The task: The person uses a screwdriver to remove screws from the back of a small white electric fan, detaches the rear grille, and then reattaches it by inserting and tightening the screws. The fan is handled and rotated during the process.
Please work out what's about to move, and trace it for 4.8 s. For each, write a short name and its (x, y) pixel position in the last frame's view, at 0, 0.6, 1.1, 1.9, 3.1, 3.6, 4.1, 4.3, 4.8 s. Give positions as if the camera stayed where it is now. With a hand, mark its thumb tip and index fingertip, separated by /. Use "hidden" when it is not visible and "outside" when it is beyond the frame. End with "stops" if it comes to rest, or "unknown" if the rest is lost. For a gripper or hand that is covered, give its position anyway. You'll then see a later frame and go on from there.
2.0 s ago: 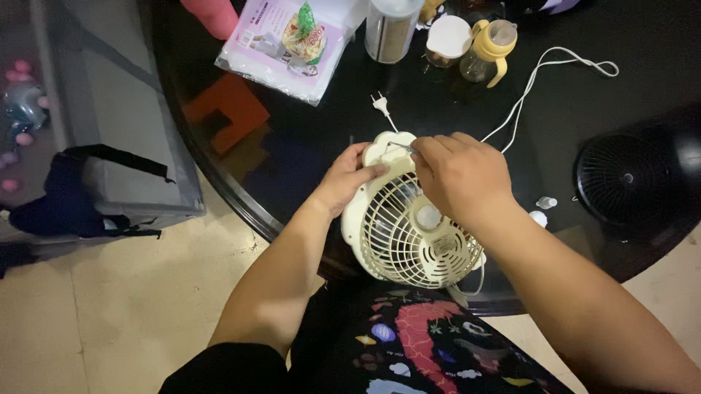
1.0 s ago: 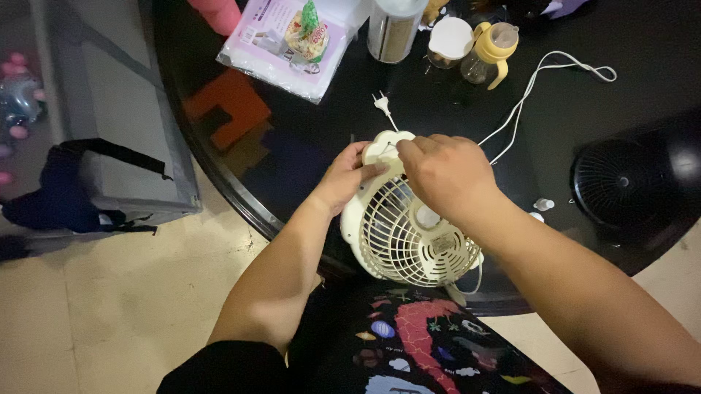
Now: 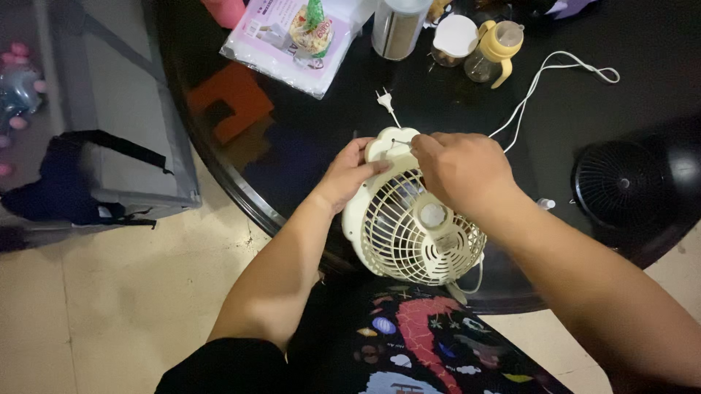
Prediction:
small white electric fan: (414, 217) (415, 216) (414, 216) (412, 218) (414, 217) (415, 207) (414, 208) (417, 205) (420, 201)
thin metal screwdriver: (409, 144) (399, 141) (411, 144) (430, 153) (401, 140) (402, 139) (394, 138) (392, 136) (397, 132)
left hand: (388, 165)/(382, 146) (390, 164)/(383, 144) (388, 167)/(381, 144) (381, 165)/(378, 144) (386, 164)/(378, 143) (384, 161)/(374, 135) stops
right hand: (424, 158)/(420, 146) (424, 165)/(414, 149) (426, 160)/(429, 154) (437, 164)/(437, 152) (424, 162)/(416, 146) (419, 165)/(422, 154) (399, 142)/(418, 152) (418, 157)/(419, 147) (407, 139)/(419, 131)

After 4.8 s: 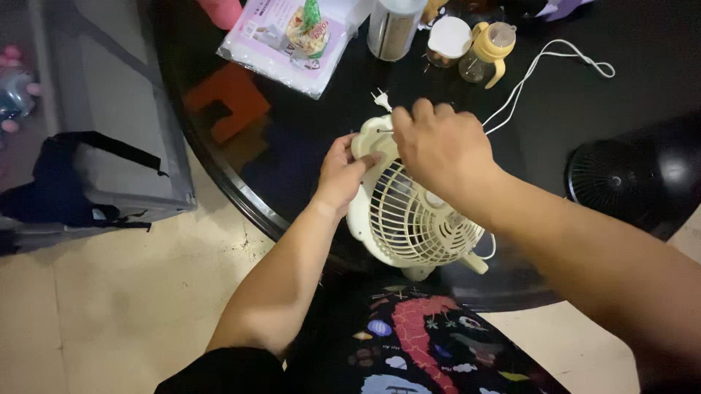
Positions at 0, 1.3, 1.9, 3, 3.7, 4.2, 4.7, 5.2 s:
small white electric fan: (415, 199) (423, 190) stops
thin metal screwdriver: (391, 131) (402, 118) (406, 118) (403, 124) (402, 121) (402, 121) (396, 125) (400, 121)
left hand: (379, 156)/(365, 136) (389, 146)/(369, 124) (391, 145)/(371, 124) (391, 150)/(370, 128) stops
right hand: (401, 138)/(412, 130) (406, 119)/(421, 119) (407, 115)/(419, 119) (422, 144)/(420, 133) (407, 113)/(418, 115) (414, 131)/(421, 121) (418, 148)/(419, 138) (406, 115)/(414, 120)

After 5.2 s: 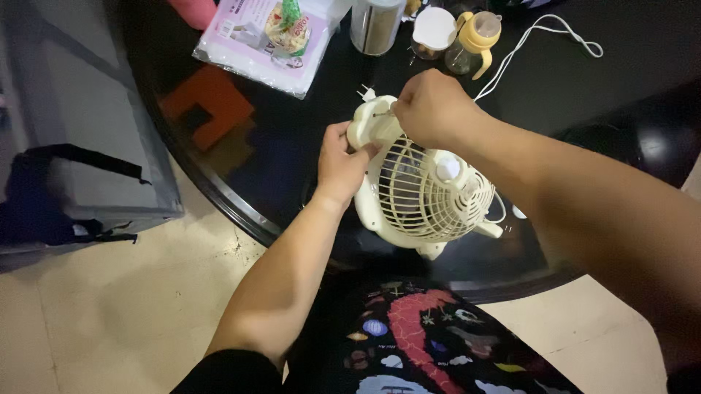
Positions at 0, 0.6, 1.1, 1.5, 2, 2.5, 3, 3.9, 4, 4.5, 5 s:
small white electric fan: (422, 181) (426, 182) (414, 176) (415, 187) (429, 180) (440, 170) (443, 170) (437, 168) stops
thin metal screwdriver: (390, 113) (415, 114) (449, 127) (456, 151) (421, 219) (404, 193) (400, 193) (383, 191) (385, 190) (381, 190) hidden
left hand: (380, 144)/(357, 126) (391, 140)/(371, 118) (366, 140)/(353, 123) (346, 170)/(329, 159) (373, 220)/(372, 210) (387, 207)/(384, 198) (393, 205)/(385, 195) (391, 204)/(379, 190) stops
right hand: (397, 107)/(405, 111) (416, 117)/(421, 108) (454, 136)/(459, 147) (454, 159)/(458, 152) (433, 233)/(427, 220) (413, 201)/(410, 194) (409, 201)/(409, 192) (397, 197)/(402, 187) (399, 194)/(402, 180) (399, 194)/(403, 186) (391, 205)/(398, 194)

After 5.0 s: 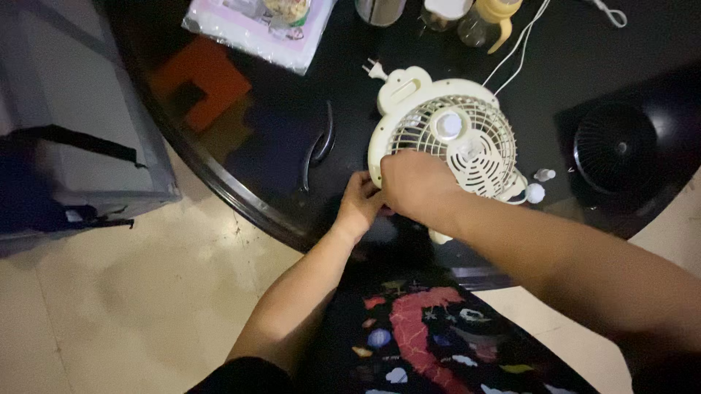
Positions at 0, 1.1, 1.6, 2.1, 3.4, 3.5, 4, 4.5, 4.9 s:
left hand: (390, 190)/(379, 176) (393, 186)/(385, 175) (397, 186)/(386, 172) (398, 184)/(393, 162) (392, 183)/(383, 159) stops
right hand: (394, 196)/(401, 184) (397, 200)/(394, 183) (393, 187)/(399, 162) (413, 173)/(406, 158) (393, 189)/(393, 169) (385, 191)/(391, 166) (401, 180)/(391, 163) (399, 181)/(383, 174) (396, 181)/(386, 171)

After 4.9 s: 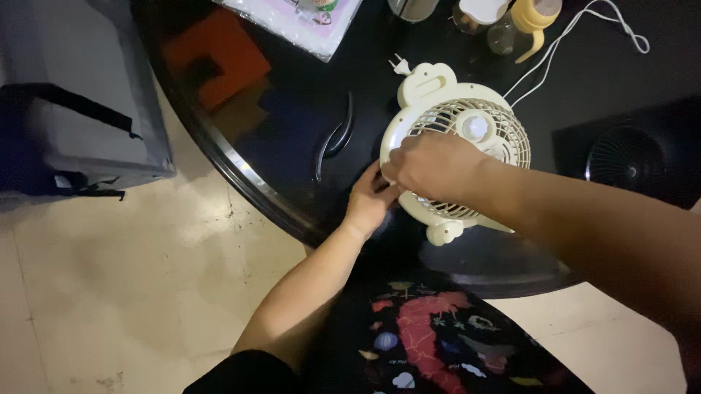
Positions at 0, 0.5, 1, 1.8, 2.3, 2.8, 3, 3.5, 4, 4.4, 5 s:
small white electric fan: (456, 151) (455, 153) (453, 150) (454, 143) (437, 140) (435, 144) (436, 145) (437, 145) (440, 131) stops
thin metal screwdriver: (396, 168) (394, 169) (424, 178) (476, 192) (459, 259) (459, 236) (458, 233) (451, 224) (440, 209) hidden hidden
left hand: (403, 185)/(392, 158) (404, 185)/(391, 156) (401, 180)/(389, 155) (392, 161)/(376, 146) (420, 228)/(408, 220) (412, 233)/(403, 220) (416, 234)/(407, 222) (419, 233)/(410, 220) (424, 219)/(411, 209) (421, 216)/(407, 206) (417, 212)/(402, 204)
right hand: (411, 180)/(401, 169) (406, 178)/(412, 164) (407, 185)/(403, 176) (481, 195)/(486, 206) (467, 272)/(464, 264) (463, 248)/(464, 240) (463, 244)/(463, 236) (457, 234)/(460, 226) (447, 222)/(450, 217) (441, 221)/(443, 212) (434, 212)/(438, 206)

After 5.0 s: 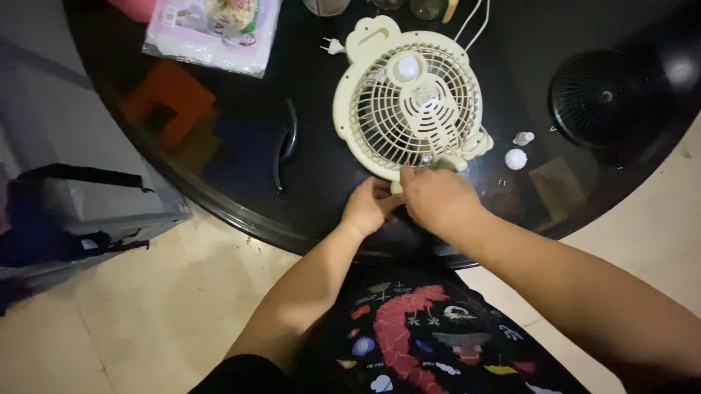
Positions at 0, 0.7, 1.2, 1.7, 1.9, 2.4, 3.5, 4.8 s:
small white electric fan: (407, 106) (415, 104) (427, 109) (422, 109) (423, 109) (423, 108) (427, 105) (430, 102)
left hand: (404, 194)/(391, 189) (380, 182)/(388, 168) (375, 140)/(373, 132) (374, 143)/(365, 135) (374, 144)/(366, 134) (377, 145)/(367, 137) (381, 144)/(369, 136) (386, 142)/(373, 132)
right hand: (411, 191)/(415, 183) (413, 197)/(417, 195) (424, 198)/(428, 194) (424, 191)/(428, 183) (427, 203)/(435, 203) (427, 199)/(432, 196) (456, 190)/(459, 183) (451, 195)/(451, 183)

